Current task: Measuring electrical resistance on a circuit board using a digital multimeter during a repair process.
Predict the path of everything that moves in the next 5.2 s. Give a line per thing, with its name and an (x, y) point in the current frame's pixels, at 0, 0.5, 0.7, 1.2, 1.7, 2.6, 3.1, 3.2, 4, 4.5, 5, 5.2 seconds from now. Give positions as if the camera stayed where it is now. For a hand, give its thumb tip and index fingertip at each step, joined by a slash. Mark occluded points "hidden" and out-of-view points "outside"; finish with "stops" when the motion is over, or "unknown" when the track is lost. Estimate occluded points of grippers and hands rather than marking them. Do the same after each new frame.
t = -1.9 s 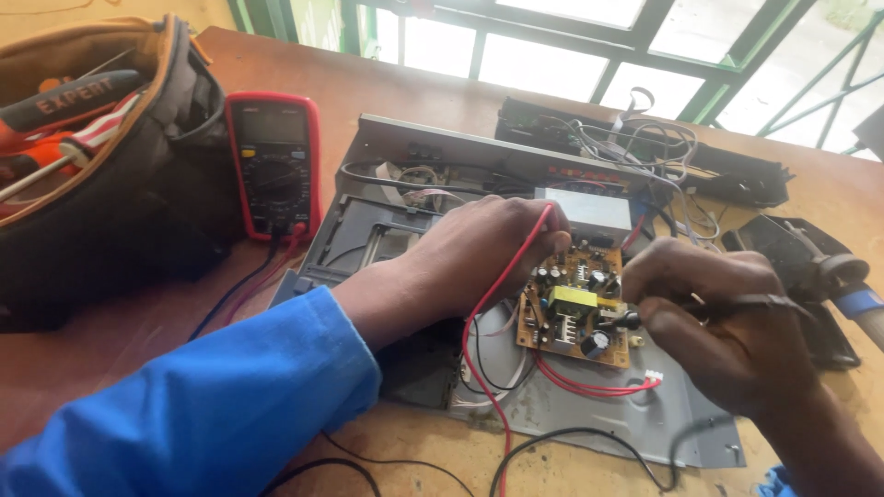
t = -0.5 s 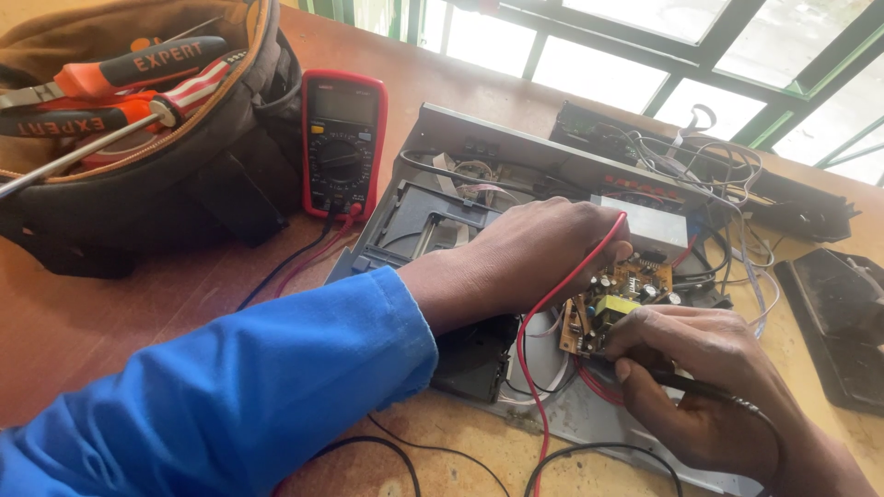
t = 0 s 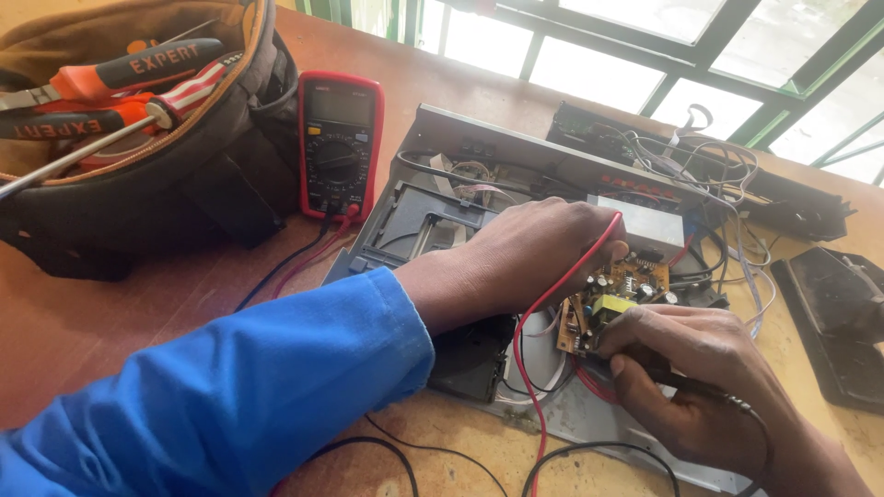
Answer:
black multimeter test probe: (660, 376) (652, 305) (645, 310) (645, 305) (648, 301) (646, 303) (646, 305) (648, 302) (653, 299) (648, 308) stops
right hand: (611, 356)/(611, 366) (628, 319)/(614, 308) (619, 323)/(608, 303) (620, 317)/(607, 316) (621, 312)/(603, 312) (619, 317)/(602, 304) (617, 316)/(604, 298) (618, 310)/(605, 296) (624, 309)/(605, 308) (619, 317)/(600, 304) stops

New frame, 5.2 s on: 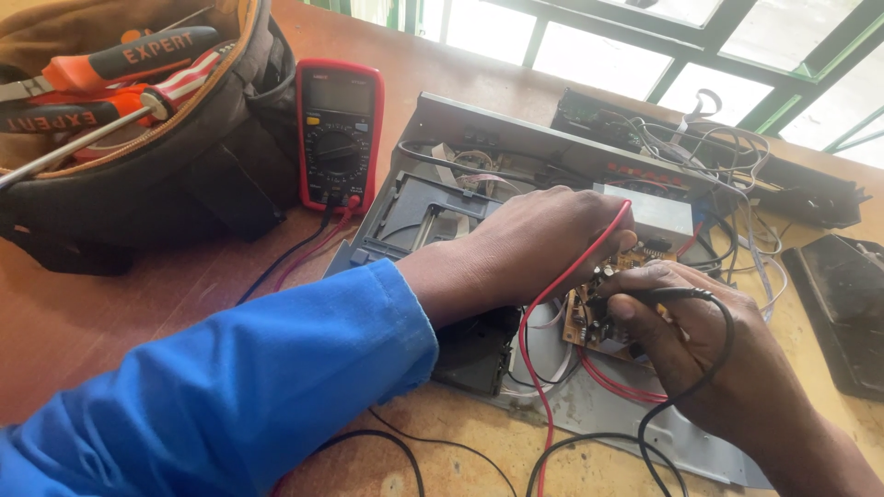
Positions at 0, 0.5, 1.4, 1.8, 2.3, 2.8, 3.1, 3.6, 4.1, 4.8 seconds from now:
red multimeter test probe: (626, 207) (627, 208) (625, 208) (623, 210) (623, 213) (613, 220) (614, 224) (611, 223) (613, 216) (611, 224)
black multimeter test probe: (652, 294) (651, 293) (652, 292) (649, 292) (721, 254) (775, 229) (775, 229) (768, 232) (763, 235) (755, 240)
left hand: (628, 238)/(595, 246) (629, 238)/(596, 249) (628, 239)/(596, 249) (628, 237)/(595, 249) (629, 238)/(605, 252) (633, 241)/(616, 252) (629, 245)/(613, 258) (628, 244)/(615, 252) (631, 222)/(597, 253) (630, 231)/(587, 255)
right hand: (621, 307)/(607, 288) (622, 306)/(612, 288) (624, 304)/(605, 286) (618, 305)/(602, 287) (684, 259)/(651, 265) (752, 220)/(712, 252) (762, 216)/(713, 243) (752, 221)/(707, 241) (742, 221)/(704, 247) (730, 231)/(702, 251)

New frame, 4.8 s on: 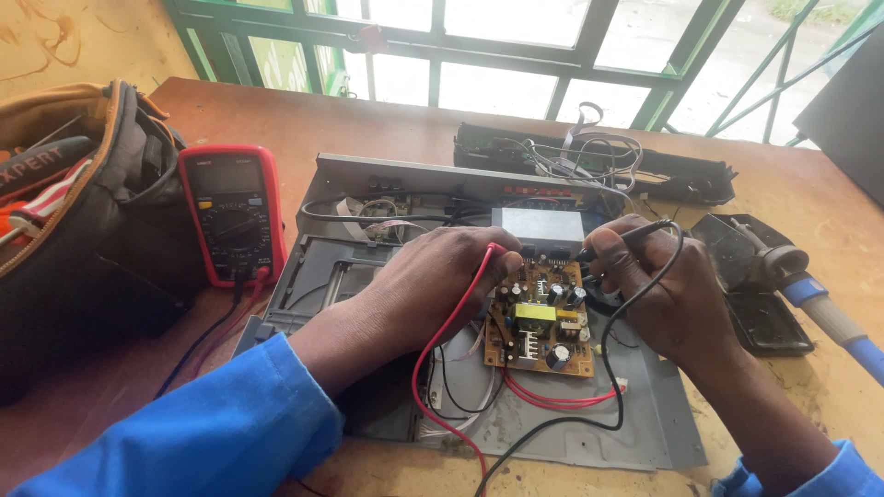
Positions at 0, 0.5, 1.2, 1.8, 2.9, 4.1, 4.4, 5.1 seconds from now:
black multimeter test probe: (626, 239) (618, 233) (619, 234) (621, 235) (623, 236) (598, 253) (591, 258) (588, 260)
left hand: (512, 254)/(480, 283) (510, 254)/(481, 285) (515, 255)/(501, 278) (515, 258)/(480, 282) (513, 257)/(475, 278) (519, 257)/(493, 286) stops
right hand: (601, 235)/(589, 255) (590, 234)/(583, 252) (595, 228)/(593, 274) (593, 233)/(587, 260) (603, 227)/(586, 273) (564, 257)/(553, 263) (558, 264)/(551, 274) (557, 268)/(543, 274)

